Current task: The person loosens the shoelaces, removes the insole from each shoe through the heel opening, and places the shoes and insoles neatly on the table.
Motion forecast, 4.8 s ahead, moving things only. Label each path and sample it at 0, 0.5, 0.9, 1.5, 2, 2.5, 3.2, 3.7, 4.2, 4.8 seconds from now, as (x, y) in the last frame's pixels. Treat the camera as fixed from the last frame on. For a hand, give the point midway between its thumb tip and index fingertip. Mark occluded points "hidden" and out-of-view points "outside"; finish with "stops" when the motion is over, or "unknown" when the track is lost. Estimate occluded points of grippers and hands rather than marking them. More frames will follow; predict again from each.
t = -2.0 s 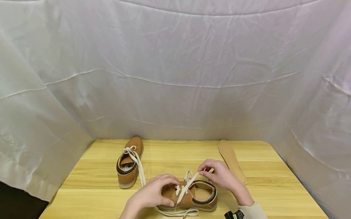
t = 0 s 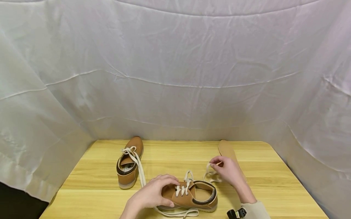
brown leather shoe: (185, 196) (186, 196) (185, 196) (184, 195) (189, 187) (186, 181) stops
cream shoelace: (190, 183) (191, 179) (191, 179) (191, 179) (191, 179) (191, 179) (191, 179) (190, 166) stops
left hand: (179, 194) (179, 194) (187, 188) (194, 197) (190, 183) (180, 174) (183, 174) (179, 174) (176, 174) (173, 172)
right hand: (212, 164) (206, 166) (202, 174) (199, 182) (203, 180) (194, 179) (190, 176) (194, 175) (198, 174) (203, 171)

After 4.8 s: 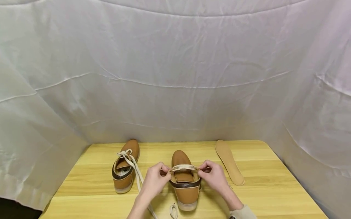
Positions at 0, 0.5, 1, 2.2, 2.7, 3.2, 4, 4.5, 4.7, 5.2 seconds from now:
left hand: (170, 174) (172, 176) (178, 174) (180, 162) (175, 171) (170, 182) (174, 180) stops
right hand: (201, 172) (200, 172) (195, 175) (191, 196) (200, 192) (208, 179) (203, 166) (199, 167) (198, 168) (197, 172)

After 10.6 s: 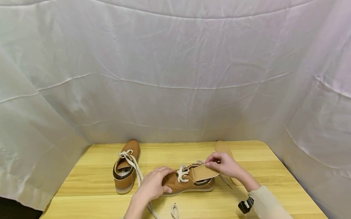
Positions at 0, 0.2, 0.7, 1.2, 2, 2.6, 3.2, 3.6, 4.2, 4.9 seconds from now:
tan insole: (201, 173) (202, 173) (204, 173) (202, 173) (198, 175) (197, 175) (199, 174) (201, 174) (207, 173) (214, 173)
right hand: (207, 165) (210, 165) (214, 164) (207, 165) (203, 180) (204, 178) (209, 176) (213, 175) (219, 175) (226, 177)

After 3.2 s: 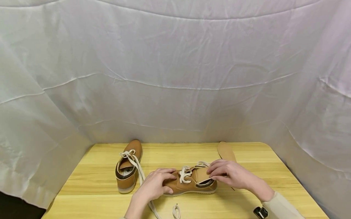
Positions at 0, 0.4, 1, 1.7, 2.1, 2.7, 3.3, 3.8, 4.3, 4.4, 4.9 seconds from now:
tan insole: (201, 175) (203, 175) (209, 174) (217, 174) (222, 174) (228, 176) (231, 173) (235, 158) (248, 146) (250, 146) (255, 151)
right hand: (211, 177) (215, 176) (222, 177) (229, 178) (234, 178) (241, 181) (246, 179) (249, 167) (259, 159) (260, 158) (262, 159)

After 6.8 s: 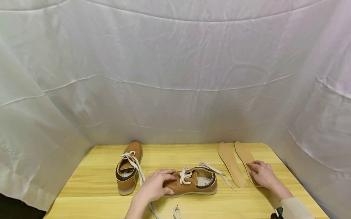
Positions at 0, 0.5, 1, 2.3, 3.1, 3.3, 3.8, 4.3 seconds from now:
brown leather shoe: (185, 184) (185, 184) (186, 184) (187, 182) (182, 182) (180, 182) (175, 178) (171, 171)
left hand: (177, 186) (177, 185) (181, 179) (183, 177) (176, 178) (175, 180) (169, 173) (164, 165)
right hand: (249, 167) (244, 157) (224, 157) (208, 172) (197, 181) (193, 181) (183, 177) (176, 169)

